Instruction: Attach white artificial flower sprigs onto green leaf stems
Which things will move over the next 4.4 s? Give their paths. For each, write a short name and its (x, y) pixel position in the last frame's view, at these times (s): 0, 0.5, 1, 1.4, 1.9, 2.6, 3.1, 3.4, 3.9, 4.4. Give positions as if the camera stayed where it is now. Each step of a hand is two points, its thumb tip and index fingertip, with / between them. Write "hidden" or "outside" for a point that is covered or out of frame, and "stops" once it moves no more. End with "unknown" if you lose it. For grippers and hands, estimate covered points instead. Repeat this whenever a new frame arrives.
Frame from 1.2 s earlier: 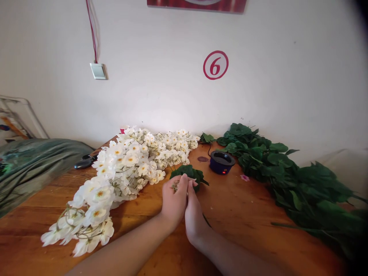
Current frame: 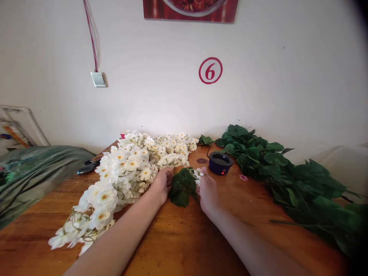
green leaf stem with white blossoms: (182, 185) (185, 183) (183, 177) (182, 192) (186, 194) (194, 198) (195, 200) (195, 203) (193, 199) (195, 206)
white flower sprig: (197, 176) (202, 173) (198, 178) (200, 175) (210, 164) (224, 151) (222, 152) (223, 149) (218, 150) (209, 180)
left hand: (172, 171)/(173, 173) (185, 178)/(184, 175) (180, 172)/(178, 177) (183, 179)/(180, 184) (188, 180)/(186, 185) (191, 184)/(190, 189) (194, 186)/(190, 192) (193, 186)/(189, 192) (193, 186)/(188, 189) (197, 192)/(193, 193)
right hand: (203, 167)/(198, 179) (202, 166)/(201, 176) (197, 170)/(200, 182) (201, 166)/(202, 179) (216, 155)/(213, 168) (224, 145)/(227, 151) (222, 146)/(225, 152) (224, 142)/(226, 149) (221, 142)/(230, 155) (207, 173)/(208, 179)

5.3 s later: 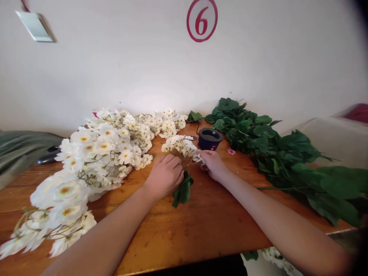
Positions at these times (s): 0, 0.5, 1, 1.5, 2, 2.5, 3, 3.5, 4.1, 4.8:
right hand: (195, 151)/(197, 156) (195, 151)/(195, 156) (197, 148)/(203, 159) (193, 164)/(192, 159) (191, 166)/(194, 167) (188, 165)/(192, 167) (190, 166)/(193, 168) (187, 165)/(190, 166) (186, 170)/(189, 171) (188, 171)/(189, 173)

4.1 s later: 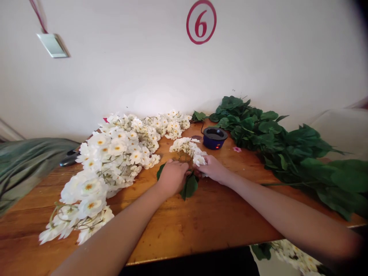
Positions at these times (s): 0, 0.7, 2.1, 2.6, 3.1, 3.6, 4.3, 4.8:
green leaf stem with white blossoms: (189, 182) (189, 181) (179, 175) (182, 176) (183, 182) (182, 181) (179, 179) (179, 176)
white flower sprig: (199, 159) (198, 160) (198, 158) (194, 159) hidden hidden (203, 166) (203, 166)
white flower sprig: hidden hidden hidden hidden hidden hidden (176, 148) (177, 137)
left hand: (188, 171)/(186, 173) (187, 171)/(186, 173) (179, 160)/(175, 168) (178, 165)/(175, 170) (178, 166)/(177, 163) (178, 168)/(175, 169) (167, 154)/(165, 134) (168, 149)/(171, 154)
right hand: (192, 168)/(196, 168) (194, 168)/(196, 170) (193, 164)/(194, 166) (195, 164)/(192, 161) (165, 158)/(160, 158) (151, 150)/(144, 150) (180, 137)/(178, 141) (176, 123)/(170, 128)

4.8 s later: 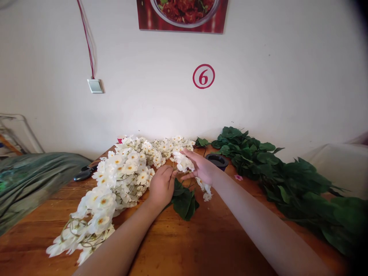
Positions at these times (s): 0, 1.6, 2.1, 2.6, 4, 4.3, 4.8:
green leaf stem with white blossoms: (183, 199) (193, 191) (193, 191) (193, 191) (186, 197) stops
white flower sprig: (183, 162) (178, 177) (171, 176) (173, 170) (220, 147) (218, 152) (216, 155)
left hand: (175, 172)/(177, 177) (176, 172)/(179, 163) (175, 170)/(180, 170) (172, 167)/(179, 165) (181, 175)/(180, 175) (182, 176)/(181, 177) (184, 179)/(184, 184)
right hand: (184, 151)/(178, 153) (176, 169)/(174, 174) (174, 168)/(164, 170) (175, 167)/(165, 165) (222, 143)/(223, 149) (219, 147)/(219, 152) (217, 152)/(217, 156)

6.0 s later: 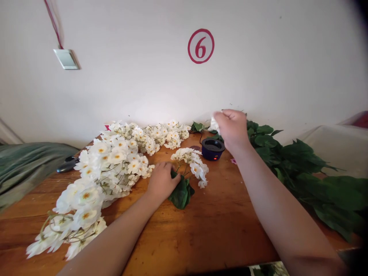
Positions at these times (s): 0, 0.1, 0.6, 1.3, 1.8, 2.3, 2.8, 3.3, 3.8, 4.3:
green leaf stem with white blossoms: (181, 189) (181, 189) (182, 195) (183, 196) (183, 195) (183, 196) (183, 196) (182, 191) stops
white flower sprig: (214, 125) (203, 138) (201, 170) (199, 170) (201, 170) (200, 169) (199, 168) (200, 163) (197, 164) (196, 165)
left hand: (178, 174)/(175, 172) (178, 174)/(175, 177) (180, 178)/(179, 181) (181, 177)/(179, 182) (181, 177)/(179, 181) (182, 178)/(181, 182) (183, 178)/(181, 182) (181, 175)/(179, 179) (177, 175)/(178, 180) (176, 176)/(177, 181)
right hand: (215, 116)/(228, 126) (201, 132)/(209, 140) (196, 160)/(198, 161) (194, 160)/(196, 162) (195, 160)/(197, 160) (194, 160)/(196, 162) (193, 157)/(197, 163) (191, 170)/(191, 168) (189, 172)/(192, 175) (189, 175)/(190, 176)

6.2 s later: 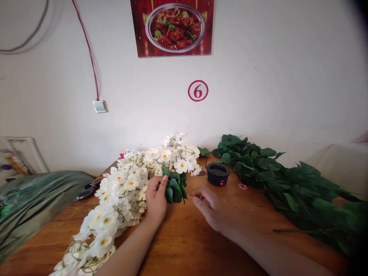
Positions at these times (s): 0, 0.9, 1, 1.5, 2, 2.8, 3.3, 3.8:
green leaf stem with white blossoms: hidden (181, 184) (184, 184) (189, 187) (189, 187) (189, 186) (184, 186) (181, 186)
right hand: (196, 197)/(194, 199) (180, 226)/(183, 234) (182, 224)/(185, 234) (186, 223)/(187, 225) (186, 223)/(188, 228) (185, 224)/(187, 229) (183, 225)/(190, 230) (182, 226)/(189, 230)

